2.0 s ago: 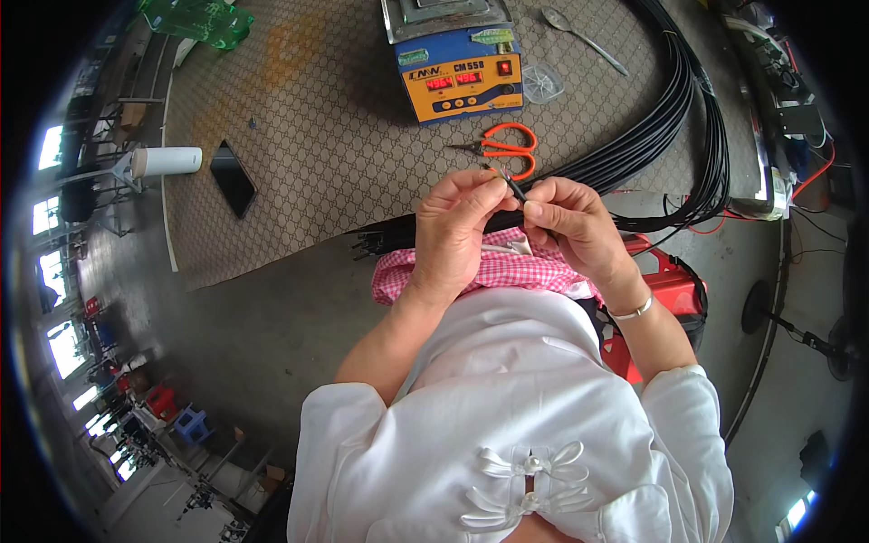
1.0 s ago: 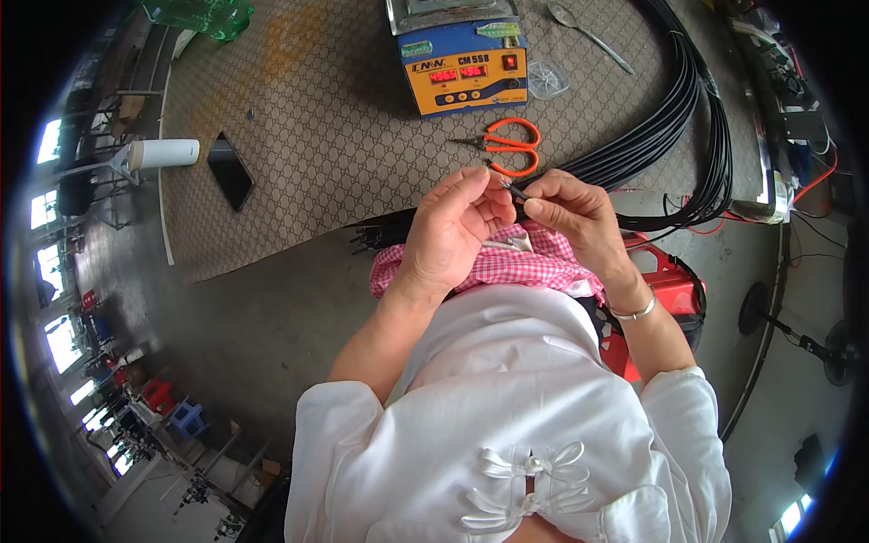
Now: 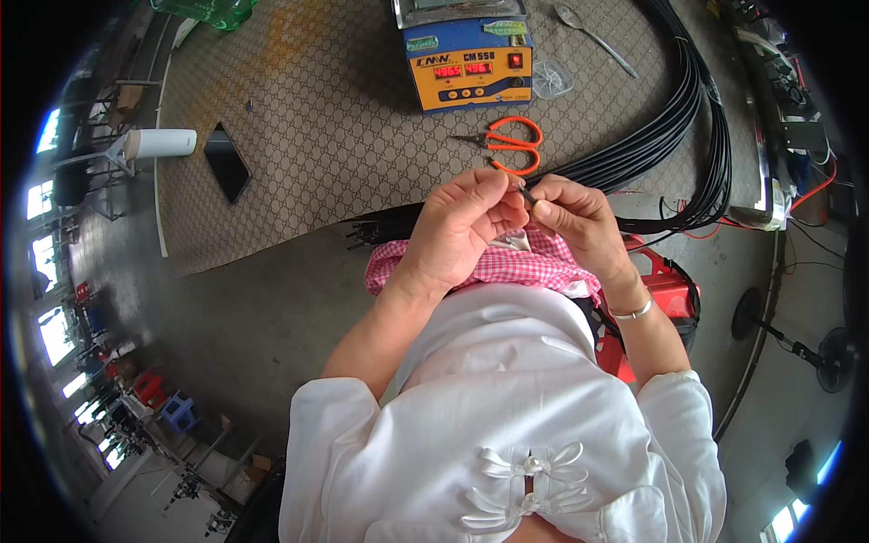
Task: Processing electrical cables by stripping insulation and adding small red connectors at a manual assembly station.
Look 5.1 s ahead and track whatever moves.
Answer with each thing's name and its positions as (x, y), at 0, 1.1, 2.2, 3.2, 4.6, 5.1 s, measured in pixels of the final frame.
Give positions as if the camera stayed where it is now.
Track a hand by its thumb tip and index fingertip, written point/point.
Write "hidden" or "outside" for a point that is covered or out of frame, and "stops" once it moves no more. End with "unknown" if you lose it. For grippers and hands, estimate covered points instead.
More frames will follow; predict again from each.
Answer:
black cable: (527, 197) (528, 186) (528, 178) (532, 183) (577, 78) (576, 83)
left hand: (492, 176)/(512, 182) (494, 171)/(511, 172) (491, 155)/(507, 165) (497, 160)/(513, 169) (491, 196)/(499, 198) (490, 203)/(499, 202)
right hand: (537, 203)/(529, 204) (548, 190)/(535, 197) (549, 182)/(534, 186) (552, 185)/(536, 188) (596, 75)/(587, 75) (594, 80)/(590, 79)

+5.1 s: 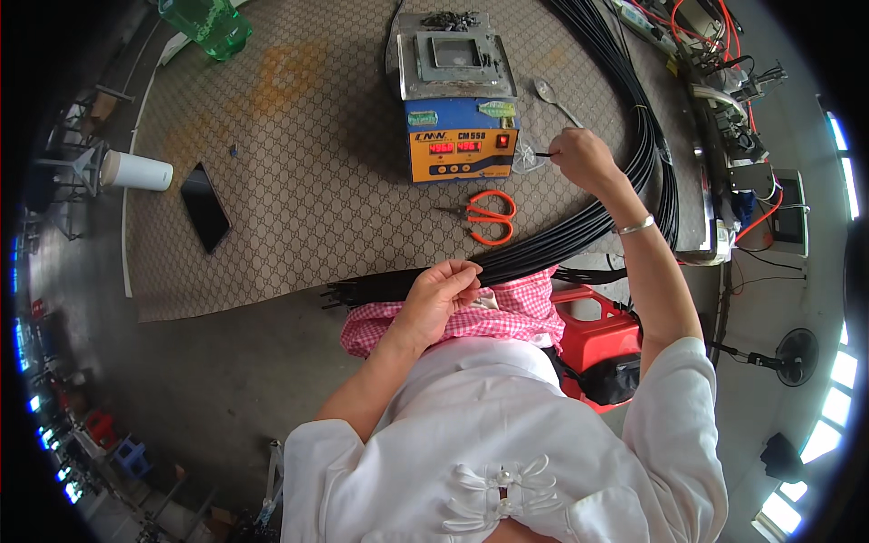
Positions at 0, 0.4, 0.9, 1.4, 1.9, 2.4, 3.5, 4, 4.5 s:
black cable: (545, 155) (537, 100) (507, 63) (488, 54) (484, 55) (494, 52) (500, 52) (487, 51) (482, 51)
left hand: (469, 270)/(477, 268) (467, 249)/(472, 251) (456, 239)/(461, 240) (457, 245)/(460, 247) stops
right hand: (561, 152)/(557, 151) (552, 107)/(548, 97) (523, 64)/(518, 58) (502, 46)/(496, 46) (499, 47)/(490, 47) (501, 48)/(499, 47) (507, 52)/(502, 47) (499, 43)/(500, 48) (491, 45)/(497, 52)

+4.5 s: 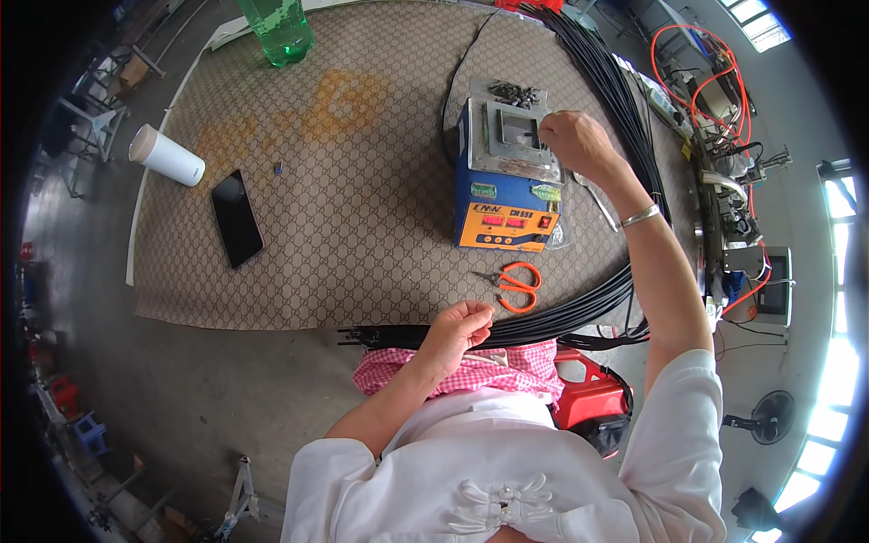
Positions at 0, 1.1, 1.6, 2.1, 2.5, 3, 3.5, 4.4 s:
black cable: (539, 130) (536, 138) (535, 137) (584, 249) (583, 279) (577, 294) (586, 304) (591, 301)
left hand: (488, 311)/(490, 313) (487, 314)/(490, 317) (487, 314)/(489, 317) (501, 274)/(507, 272) (539, 228)/(553, 232) (548, 224)/(564, 236) (539, 228)/(551, 231) (519, 222)/(525, 234)
right hand: (549, 127)/(550, 134) (547, 134)/(549, 143) (546, 134)/(550, 144) (581, 189)/(569, 183) (581, 230)/(568, 222) (573, 241)/(559, 241) (574, 243)/(562, 244) (567, 240)/(553, 233)

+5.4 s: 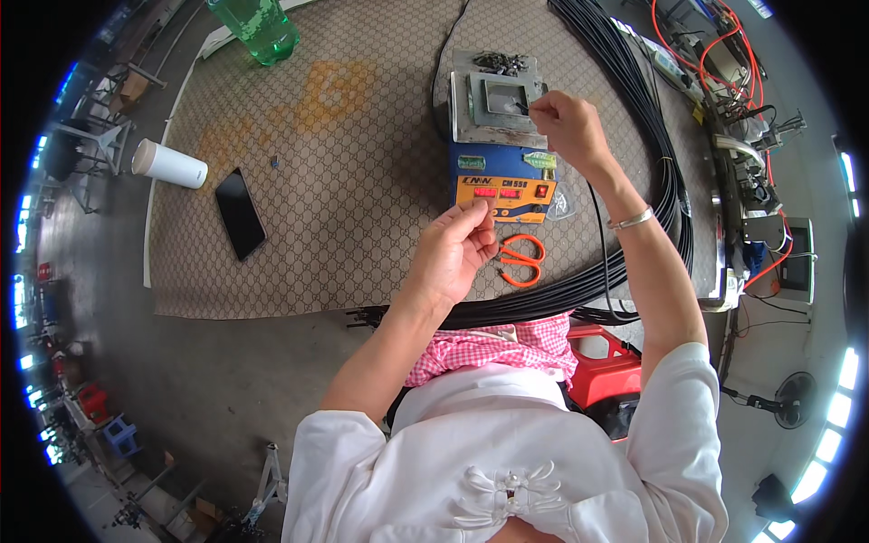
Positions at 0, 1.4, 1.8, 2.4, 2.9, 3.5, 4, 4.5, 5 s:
black cable: (597, 217) (575, 245) (570, 275) (556, 295) (548, 303) (512, 307) (483, 330) stops
orange-handled scissors: (513, 259) (513, 259) (513, 259) (513, 259) (513, 259) (513, 259) (508, 256) (524, 272) (544, 304)
left hand: (480, 204)/(491, 203) (509, 200)/(515, 192) (520, 204)/(537, 207) (537, 231)/(542, 218) (531, 241)/(542, 229) (517, 245)/(527, 241) (491, 272)/(496, 266) stops
right hand: (536, 111)/(535, 110) (560, 180)/(550, 182) (558, 227)/(550, 219) (551, 252)/(548, 247) (543, 261)/(543, 258) (534, 253)/(532, 247) (524, 250)/(511, 237) (514, 269)/(511, 248) (523, 310)/(511, 294)

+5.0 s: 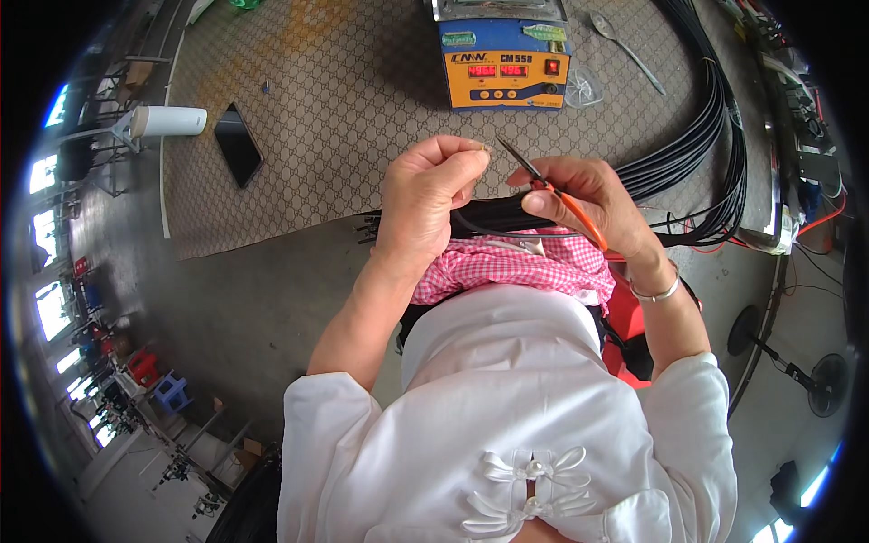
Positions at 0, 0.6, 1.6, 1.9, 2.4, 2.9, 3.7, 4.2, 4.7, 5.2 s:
black cable: (475, 231) (477, 239) (474, 244) (473, 243) (479, 238) (482, 234) (494, 174) (478, 217) (477, 204) (475, 202)
orange-handled scissors: (557, 195) (561, 199) (568, 199) (566, 196) (553, 166) (532, 157) (545, 138) (533, 156) (531, 202) (523, 200)
left hand: (478, 155)/(485, 150) (483, 169)/(492, 172) (490, 186)/(495, 187) (491, 181)/(494, 183) (486, 171)/(500, 167) (482, 164)/(492, 152) (481, 148)/(490, 142) (451, 154)/(451, 153) (460, 156)/(463, 149) (458, 157)/(461, 147)
right hand: (526, 201)/(519, 186) (532, 217)/(521, 203) (546, 226)/(535, 210) (542, 224)/(532, 206) (537, 179)/(536, 161) (540, 156)/(527, 132) (500, 181)/(496, 181) (544, 159)/(535, 129) (507, 202)/(502, 203) (503, 197)/(499, 200)

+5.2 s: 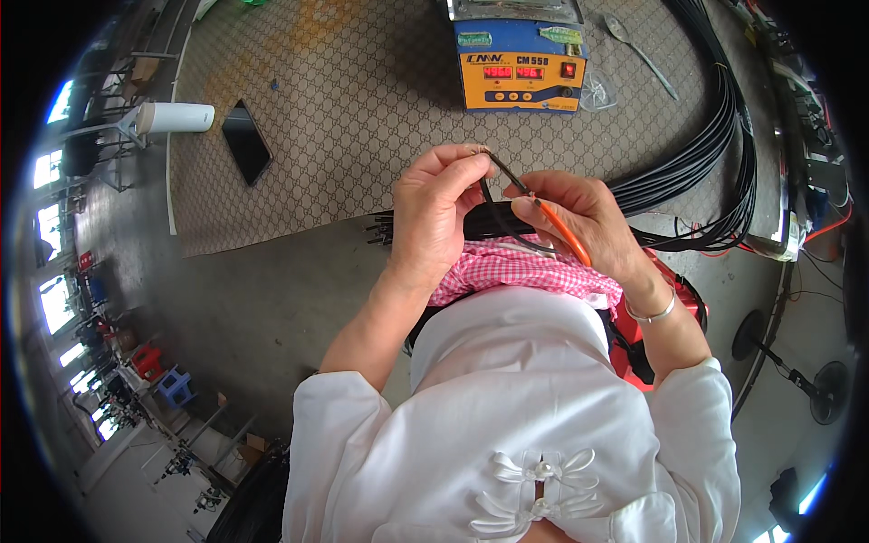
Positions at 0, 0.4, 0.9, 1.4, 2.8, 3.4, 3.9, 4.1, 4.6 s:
black cable: (490, 205) (490, 204) (488, 202) (510, 206) (504, 179) (510, 177) (506, 180) (506, 180) (514, 164)
orange-handled scissors: (540, 205) (539, 201) (537, 201) (536, 154) (546, 142) stops
right hand: (520, 201)/(514, 203) (517, 190)/(513, 213) (514, 191)/(513, 213) (545, 156)/(537, 136) (514, 194)/(525, 190) (519, 196)/(530, 192) (520, 198)/(528, 195) (521, 198)/(530, 194) (531, 182)/(530, 172)

